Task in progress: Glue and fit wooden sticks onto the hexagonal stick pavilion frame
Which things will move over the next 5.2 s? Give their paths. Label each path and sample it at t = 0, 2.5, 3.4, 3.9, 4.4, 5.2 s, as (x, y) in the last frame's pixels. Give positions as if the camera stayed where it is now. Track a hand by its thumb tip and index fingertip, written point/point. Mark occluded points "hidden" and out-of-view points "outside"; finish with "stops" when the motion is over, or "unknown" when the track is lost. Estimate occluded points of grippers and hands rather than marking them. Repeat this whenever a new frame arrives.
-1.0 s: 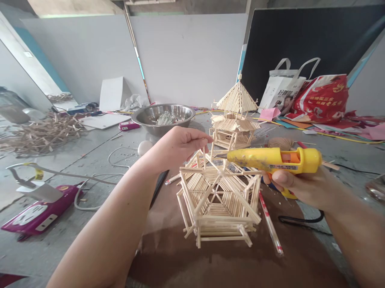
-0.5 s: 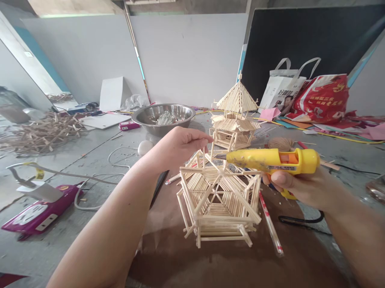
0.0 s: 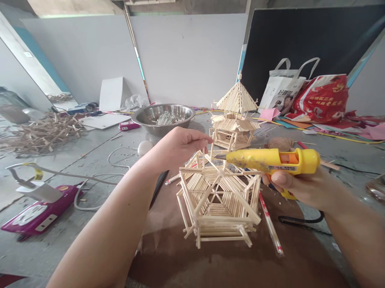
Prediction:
yellow hot glue gun: (276, 162) (258, 174) (237, 191) (238, 191) (241, 190) (240, 186)
right hand: (267, 176)/(270, 182) (253, 192)/(264, 192) (233, 207)/(240, 190) (233, 208)/(243, 191) (235, 206)/(242, 188) (235, 203)/(244, 191)

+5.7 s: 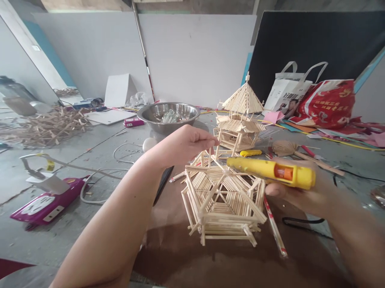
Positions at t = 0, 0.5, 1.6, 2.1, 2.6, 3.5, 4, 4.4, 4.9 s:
yellow hot glue gun: (273, 171) (284, 164) hidden hidden hidden (274, 149) (276, 148) (278, 147) (278, 150)
hexagonal stick pavilion frame: (223, 198) (223, 198) (223, 198) (223, 198) (223, 198) (223, 198) (223, 196) (222, 194) (219, 186)
left hand: (214, 144)/(217, 151) (215, 144)/(216, 151) (216, 145)/(217, 150) (215, 145)/(219, 143) (217, 139)/(218, 144) (187, 168)/(179, 162) (184, 172)/(185, 169) (183, 172)/(189, 166) (188, 149)/(194, 152)
right hand: (265, 189)/(271, 185) (276, 181)/(276, 184) unknown

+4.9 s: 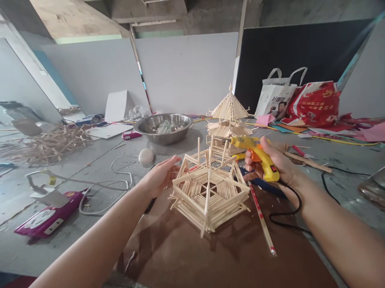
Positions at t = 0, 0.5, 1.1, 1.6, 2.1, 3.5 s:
yellow hot glue gun: (257, 154) (258, 154) (258, 156) (266, 151) (256, 158) (274, 139)
left hand: (178, 158)/(185, 161) (182, 154)/(188, 158) (181, 160)/(181, 163) (177, 179)/(179, 180) (176, 179)/(177, 181) (182, 178)/(183, 181)
right hand: (259, 139)/(250, 156) (262, 138)/(250, 156) (260, 140)/(253, 158) (265, 138)/(258, 152) (256, 148)/(252, 159) (279, 126)/(266, 141)

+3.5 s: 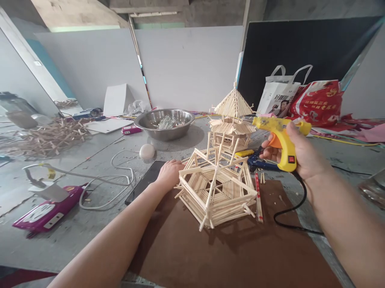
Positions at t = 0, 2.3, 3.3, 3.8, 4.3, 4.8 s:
yellow hot glue gun: (280, 136) (285, 137) (273, 151) (266, 152) (261, 158) (260, 161)
short wooden stick: hidden hidden (184, 121) (200, 134) (203, 140) (202, 140)
left hand: (184, 174)/(184, 177) (187, 176)/(185, 177) (191, 133)/(186, 132) (206, 138)/(203, 143) (208, 141)/(204, 149) (207, 141)/(204, 147)
right hand: (287, 123)/(272, 138) (293, 128)/(272, 139) (273, 150)/(258, 162) (262, 155)/(254, 167) (255, 165)/(252, 174) (254, 167)/(253, 170)

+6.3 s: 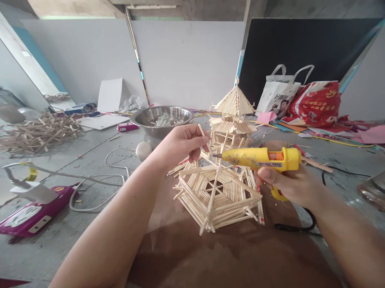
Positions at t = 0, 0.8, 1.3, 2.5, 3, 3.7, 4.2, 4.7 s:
short wooden stick: (205, 138) (201, 136) (202, 136) (201, 138) (201, 137) (203, 145) (205, 151) (205, 153)
left hand: (210, 140)/(206, 144) (207, 137)/(203, 140) (206, 136)/(204, 139) (203, 137)/(203, 135) (203, 136)/(203, 134) (206, 146)/(207, 146) (208, 153)/(210, 154) (207, 155)/(208, 156)
right hand: (256, 170)/(261, 182) (257, 172)/(258, 181) (257, 176)/(258, 184) (255, 177)/(256, 184) (256, 180)/(255, 185) (259, 174)/(264, 185) (262, 170)/(265, 179) (262, 172)/(265, 179)

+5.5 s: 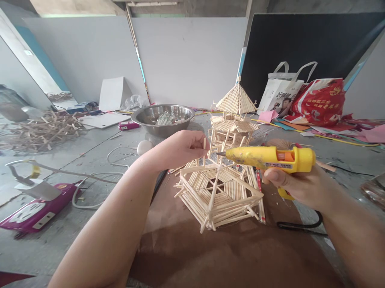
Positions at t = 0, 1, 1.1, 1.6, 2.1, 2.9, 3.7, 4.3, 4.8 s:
yellow hot glue gun: (271, 161) (273, 160) (273, 160) (274, 159) (275, 158) (279, 153) (277, 154) (271, 160) (271, 160)
right hand: (263, 171)/(276, 185) (264, 170)/(271, 182) (265, 169)/(270, 183) (266, 168)/(275, 182) (266, 168)/(276, 183) (272, 159)/(269, 171) (268, 160)/(256, 160) (265, 167)/(267, 178) (263, 167)/(267, 179)

